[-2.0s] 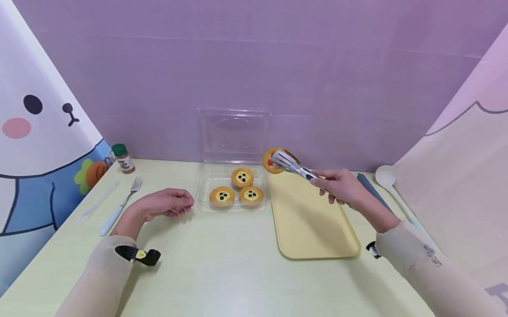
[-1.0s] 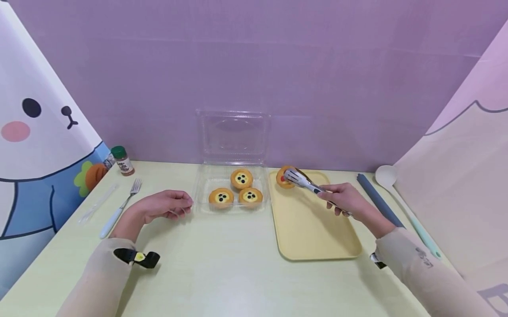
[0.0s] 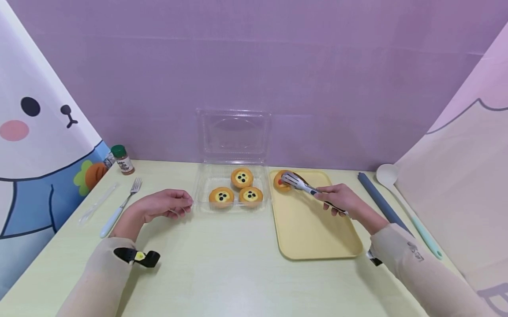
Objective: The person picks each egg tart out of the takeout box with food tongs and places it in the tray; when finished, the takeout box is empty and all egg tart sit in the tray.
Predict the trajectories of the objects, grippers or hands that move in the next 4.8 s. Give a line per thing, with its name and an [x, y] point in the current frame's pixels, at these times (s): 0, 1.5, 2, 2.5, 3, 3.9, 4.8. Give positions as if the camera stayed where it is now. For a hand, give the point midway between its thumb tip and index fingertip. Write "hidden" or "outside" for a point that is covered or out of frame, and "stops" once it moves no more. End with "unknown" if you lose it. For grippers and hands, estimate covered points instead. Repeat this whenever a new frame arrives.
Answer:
metal food tongs: [307, 188] [306, 182] [306, 182] [304, 182] [305, 180] [308, 179] [290, 177]
right hand: [314, 193] [313, 187] [312, 188] [309, 187] [311, 185] [314, 185] [295, 181]

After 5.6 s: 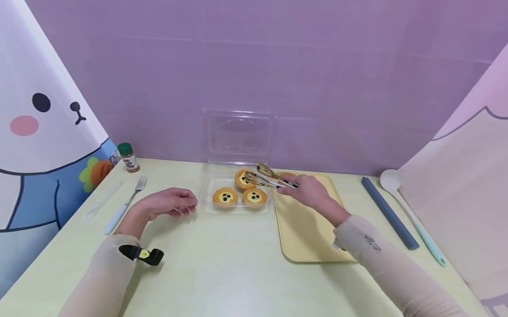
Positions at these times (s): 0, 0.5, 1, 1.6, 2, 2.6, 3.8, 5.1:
metal food tongs: [275, 180] [273, 179] [273, 180] [270, 180] [268, 181] [264, 183] [263, 181] [267, 176]
egg tart with dark berries: [246, 180] [246, 180] [246, 180] [246, 180] [243, 180] [239, 181] [239, 178] [243, 169]
right hand: [279, 183] [276, 181] [274, 181] [271, 183] [270, 183] [266, 185] [264, 184] [271, 180]

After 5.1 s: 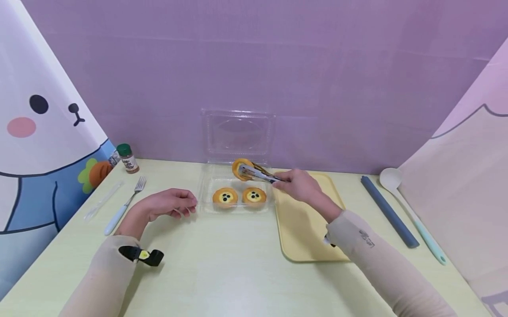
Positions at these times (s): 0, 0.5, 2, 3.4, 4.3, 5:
metal food tongs: [267, 176] [270, 175] [292, 171] [320, 175] [328, 185] [334, 189]
egg tart with dark berries: [243, 169] [246, 168] [269, 159] [299, 162] [308, 172] [314, 177]
right hand: [271, 180] [275, 180] [299, 178] [327, 184] [336, 193] [341, 196]

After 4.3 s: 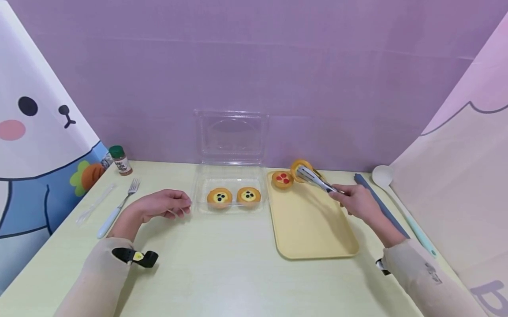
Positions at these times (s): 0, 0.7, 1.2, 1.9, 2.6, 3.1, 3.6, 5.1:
metal food tongs: [321, 183] [327, 187] [328, 191] [326, 192] [326, 193] [326, 193] [327, 190] [330, 186]
egg tart with dark berries: [302, 171] [307, 175] [308, 180] stops

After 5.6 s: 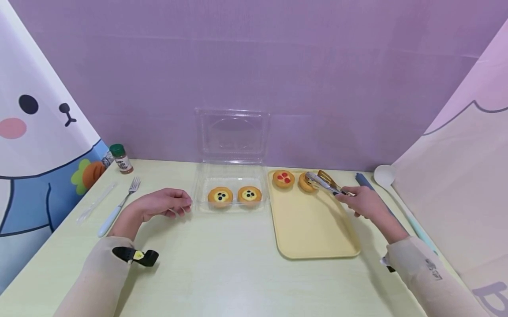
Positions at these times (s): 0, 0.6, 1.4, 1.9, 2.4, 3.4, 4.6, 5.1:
metal food tongs: [331, 185] [332, 181] [299, 176] [271, 186] [256, 189] [248, 191] stops
right hand: [338, 192] [338, 188] [306, 181] [277, 191] [261, 192] [250, 194] stops

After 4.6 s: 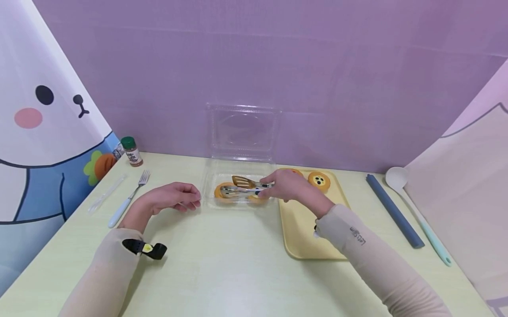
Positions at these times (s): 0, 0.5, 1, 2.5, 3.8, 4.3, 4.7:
metal food tongs: [254, 187] [253, 188] [251, 190] [243, 190] [248, 183] [260, 181] [269, 180]
egg tart with dark berries: [226, 193] [226, 193] [226, 193] [220, 192] [221, 181] [234, 176] [241, 174]
right hand: [257, 189] [256, 191] [254, 191] [247, 194] [252, 187] [267, 186] [274, 185]

